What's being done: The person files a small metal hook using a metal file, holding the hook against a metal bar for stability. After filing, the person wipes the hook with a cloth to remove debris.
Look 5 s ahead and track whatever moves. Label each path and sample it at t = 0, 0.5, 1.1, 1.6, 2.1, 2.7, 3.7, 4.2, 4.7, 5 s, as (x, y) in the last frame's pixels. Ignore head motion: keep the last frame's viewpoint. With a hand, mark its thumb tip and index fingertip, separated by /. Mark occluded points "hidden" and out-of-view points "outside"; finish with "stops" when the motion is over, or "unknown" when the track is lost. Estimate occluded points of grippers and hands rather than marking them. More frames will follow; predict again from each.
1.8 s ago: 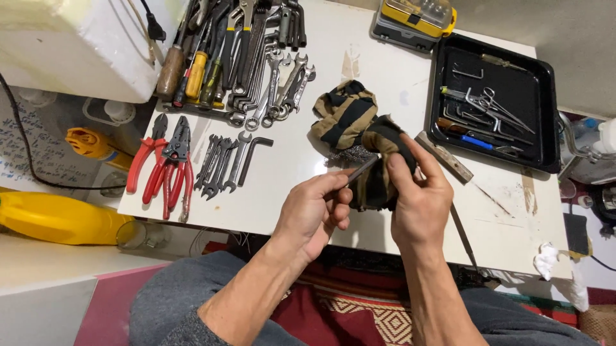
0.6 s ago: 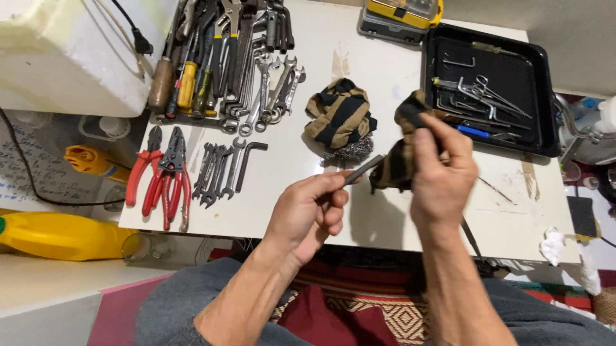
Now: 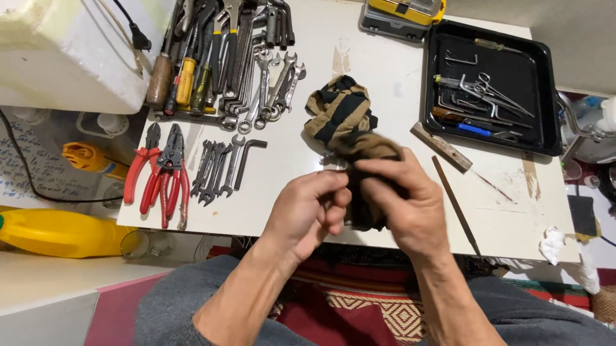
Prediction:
dark L-shaped hex key: (359, 175) (359, 182) (342, 183) hidden hidden (359, 177) hidden hidden hidden (380, 177)
black and tan striped cloth: (366, 168) (372, 189) (384, 204) (380, 184) (371, 224) (387, 207) (382, 169) (368, 177) (381, 174) (402, 159)
left hand: (340, 176)/(352, 181) (343, 175)/(351, 183) (358, 196)/(354, 207) (352, 189)/(360, 195) (354, 195)/(354, 204) (353, 153)/(358, 167) (371, 208)/(382, 203) (360, 199)/(375, 202) (357, 198)/(369, 203) (370, 194)/(375, 187)
right hand: (358, 185)/(358, 163) (366, 188)/(379, 136) (377, 202)/(375, 182) (384, 201)/(372, 174) (375, 204)/(371, 189) (406, 178)/(398, 171) (387, 160)/(389, 141) (373, 166)/(374, 149) (371, 175)/(386, 148) (411, 147)/(413, 136)

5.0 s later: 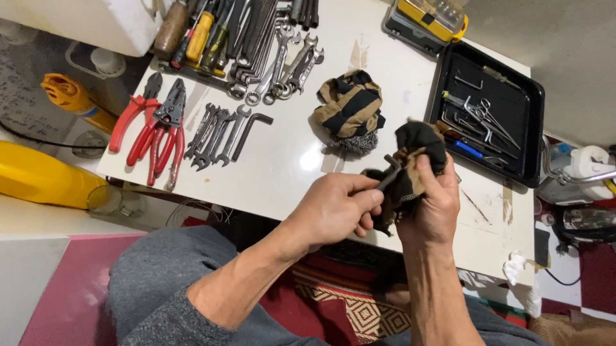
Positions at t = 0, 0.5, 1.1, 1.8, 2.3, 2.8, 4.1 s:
dark L-shaped hex key: (386, 181) hidden hidden hidden hidden hidden (369, 157)
black and tan striped cloth: (412, 167) (415, 173) (419, 178) (415, 168) (409, 174) (414, 168) (370, 186)
left hand: (374, 196)/(378, 189) (377, 194)/(388, 189) (386, 197)/(392, 192) (386, 198)/(390, 190) (387, 201)/(380, 193) (380, 203)/(376, 194) (367, 172)/(363, 165)
right hand: (424, 156)/(427, 147) (410, 171)/(430, 149) (399, 181)/(421, 154) (404, 157)/(414, 155) (399, 167)/(405, 167) (419, 155)/(426, 143) (398, 169)/(376, 165)

